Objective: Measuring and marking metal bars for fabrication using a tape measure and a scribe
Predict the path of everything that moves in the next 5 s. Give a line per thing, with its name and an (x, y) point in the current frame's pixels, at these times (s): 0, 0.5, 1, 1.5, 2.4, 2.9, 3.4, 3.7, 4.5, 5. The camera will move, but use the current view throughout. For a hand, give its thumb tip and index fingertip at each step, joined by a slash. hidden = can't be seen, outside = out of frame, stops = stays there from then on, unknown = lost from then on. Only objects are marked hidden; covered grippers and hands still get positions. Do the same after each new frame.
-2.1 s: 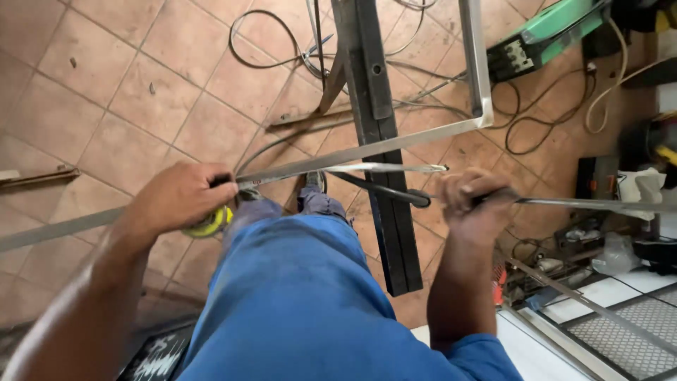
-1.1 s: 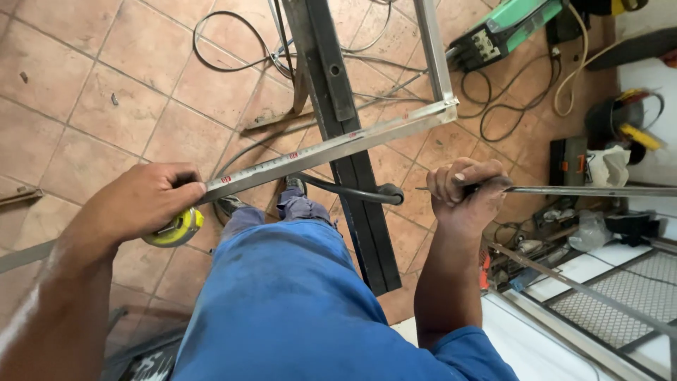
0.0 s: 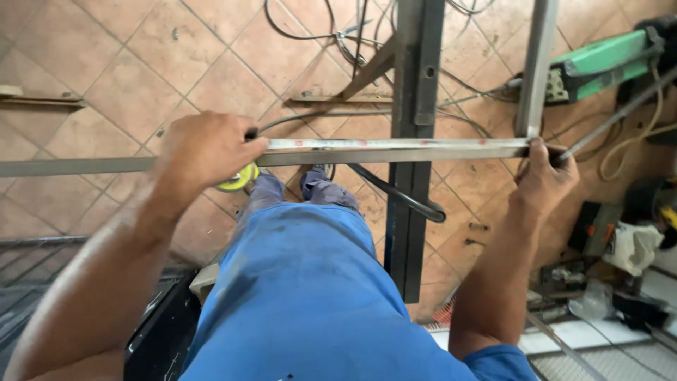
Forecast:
yellow tape measure: (238, 175) (242, 176) (242, 175) (243, 174) (38, 192) outside outside outside outside (7, 189)
long thin metal rod with scribe: (616, 116) (618, 102) (566, 189) (471, 181) (263, 260) (223, 279) (220, 283) (209, 276) (218, 241) (211, 240)
left hand: (266, 140)/(245, 151) (255, 150)/(242, 152) (252, 152)/(242, 154) (258, 149)/(241, 154) (50, 159)/(30, 159) (9, 157)/outside (9, 157)/outside (13, 159)/outside outside (13, 155)/outside
right hand: (541, 138)/(540, 155) (539, 140)/(539, 153) (583, 195)/(540, 155) (339, 160)/(318, 159) (179, 215)/(172, 203) (129, 229)/(139, 211) (119, 216)/(129, 205) (116, 199)/(123, 188) (113, 176)/(114, 165) (101, 177)/(99, 162)

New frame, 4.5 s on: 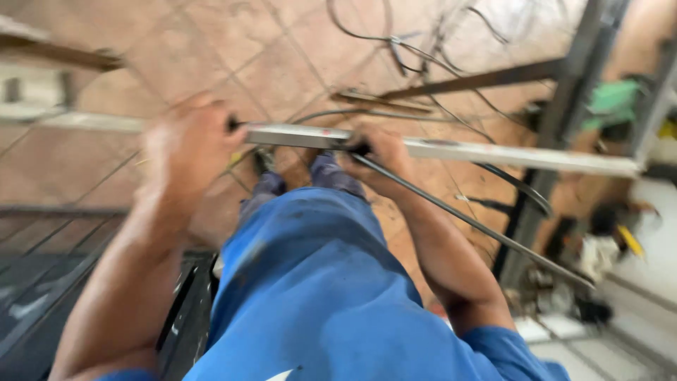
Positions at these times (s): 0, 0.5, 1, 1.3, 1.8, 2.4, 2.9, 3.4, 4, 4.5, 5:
long thin metal rod with scribe: (471, 219) (477, 217) (457, 207) (480, 186) (468, 194) (458, 201) (456, 202) (457, 204) (451, 217) (449, 219) (449, 205)
right hand: (342, 156)/(350, 146) (344, 155)/(348, 142) (307, 149)/(317, 143) (346, 133)/(359, 133) (319, 144)/(327, 142) (312, 145)/(323, 144) (309, 145)/(321, 145) (310, 151)/(322, 146) (311, 151)/(321, 145) (309, 152)/(319, 150) (312, 155)/(319, 152)

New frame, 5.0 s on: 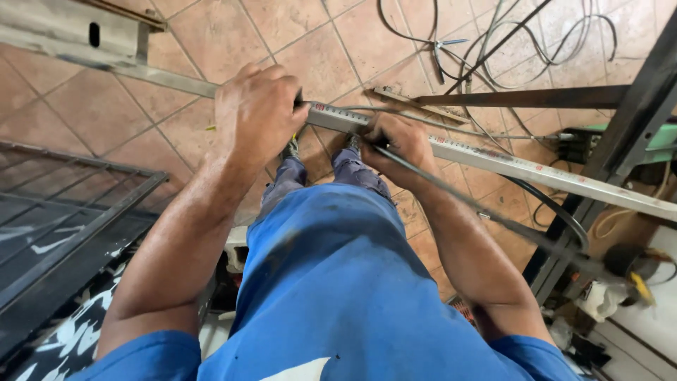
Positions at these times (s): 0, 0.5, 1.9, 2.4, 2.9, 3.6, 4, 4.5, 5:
yellow tape measure: (293, 133) (294, 133) hidden hidden (222, 146) (250, 147) (199, 120) (200, 183) (136, 177)
long thin metal rod with scribe: (499, 217) (508, 220) outside outside outside (524, 278) (460, 337) (492, 270) (498, 246)
left hand: (303, 104)/(288, 103) (316, 100)/(290, 104) unknown
right hand: (364, 144)/(373, 142) (363, 152)/(372, 146) (546, 185)/(558, 186) (546, 186)/(557, 188) (552, 191)/(567, 198) (403, 217)/(414, 214) (333, 225)/(338, 229) (410, 194)/(412, 176) (388, 186)/(397, 153)

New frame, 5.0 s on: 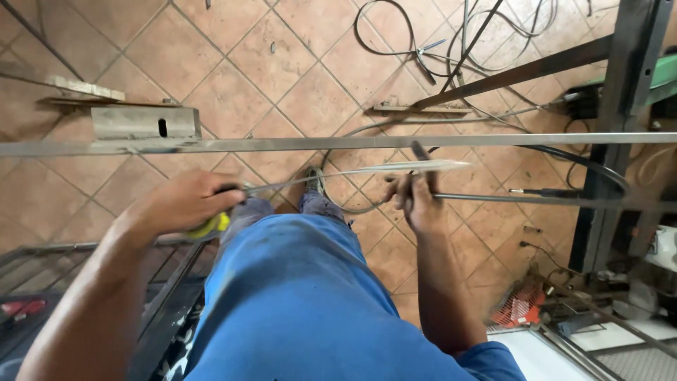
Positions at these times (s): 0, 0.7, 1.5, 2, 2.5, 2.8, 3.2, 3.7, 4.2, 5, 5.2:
yellow tape measure: (209, 223) (122, 201) (191, 182) (123, 185) outside outside outside outside outside outside outside
long thin metal rod with scribe: (540, 201) (326, 275) (207, 202) (260, 188) (347, 171) (340, 164) (284, 236) (124, 183) (97, 212) outside outside
left hand: (238, 197)/(245, 201) (159, 171)/(163, 179) (226, 157)/(214, 164) (162, 152)/(148, 157) outside outside outside outside outside outside/(3, 224) (29, 235)/(35, 233)
right hand: (420, 177)/(419, 146) (255, 199)/(250, 180) (275, 174)/(281, 152) (303, 166)/(309, 146) (308, 171)/(326, 151) (308, 170)/(315, 147) (231, 166)/(215, 167) (37, 156)/(24, 159) outside/(19, 175) (66, 242)/(71, 237) (111, 251)/(118, 245)

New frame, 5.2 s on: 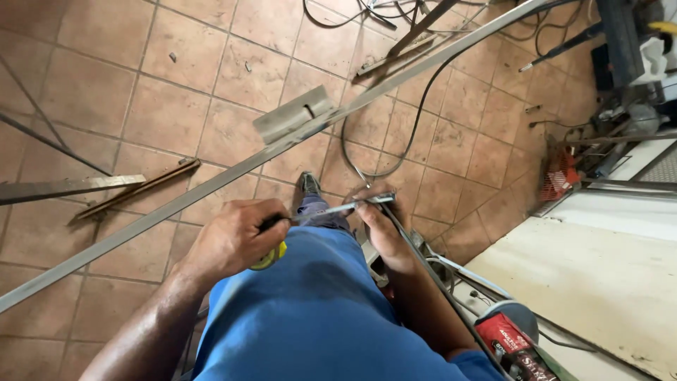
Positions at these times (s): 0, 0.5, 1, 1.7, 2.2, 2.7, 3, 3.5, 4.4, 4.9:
yellow tape measure: (268, 251) (335, 217) (361, 197) (286, 200) (319, 162) (323, 159) (318, 162) (319, 162) (319, 144) (318, 146)
long thin metal rod with scribe: (442, 288) (519, 210) (536, 166) (553, 145) (507, 158) (461, 150) (455, 154) stops
left hand: (289, 225)/(287, 225) (350, 191)/(345, 196) (372, 172)/(367, 170) (288, 170)/(292, 179) (323, 132)/(321, 148) (326, 126)/(323, 142) (323, 129)/(319, 144) (325, 130)/(321, 145) (318, 115)/(307, 119) (320, 116)/(306, 124)
right hand: (356, 203)/(355, 199) (408, 157)/(403, 152) (441, 129)/(431, 128) (471, 73)/(464, 81) (444, 102)/(448, 106) (428, 94)/(445, 92) (421, 95)/(440, 90) (427, 89)/(442, 90) (434, 79)/(440, 84) (435, 81)/(442, 86)

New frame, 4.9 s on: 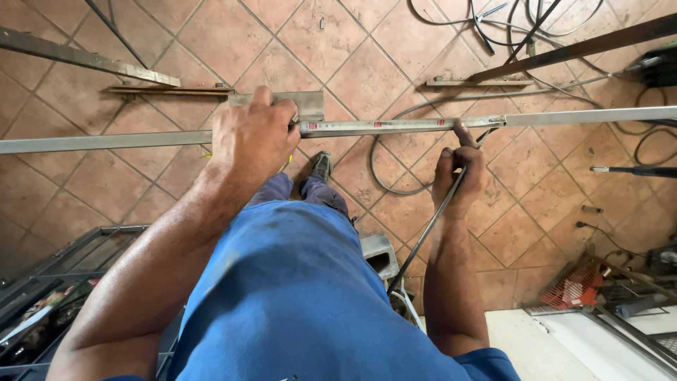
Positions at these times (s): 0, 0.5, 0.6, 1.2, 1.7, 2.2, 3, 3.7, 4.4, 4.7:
yellow tape measure: (286, 155) (235, 166) (196, 167) outside outside outside outside outside outside outside
long thin metal rod with scribe: (427, 230) (420, 247) (407, 249) (334, 276) (322, 271) (190, 193) (143, 190) (141, 213) (115, 205) (124, 205)
left hand: (303, 125)/(284, 126) (262, 131)/(247, 132) (221, 136)/(210, 132) outside/(3, 144) outside outside/(9, 136) outside/(6, 136) (8, 140)/(15, 138) outside/(8, 131) outside/(13, 134)
right hand: (449, 148)/(454, 157) (439, 152)/(445, 157) (429, 159)/(435, 159) (314, 191)/(318, 154) (252, 165)/(267, 154) (126, 172)/(164, 160) (68, 168)/(77, 156) (49, 154)/(52, 155) (47, 145)/(39, 150) (52, 147)/(46, 151)

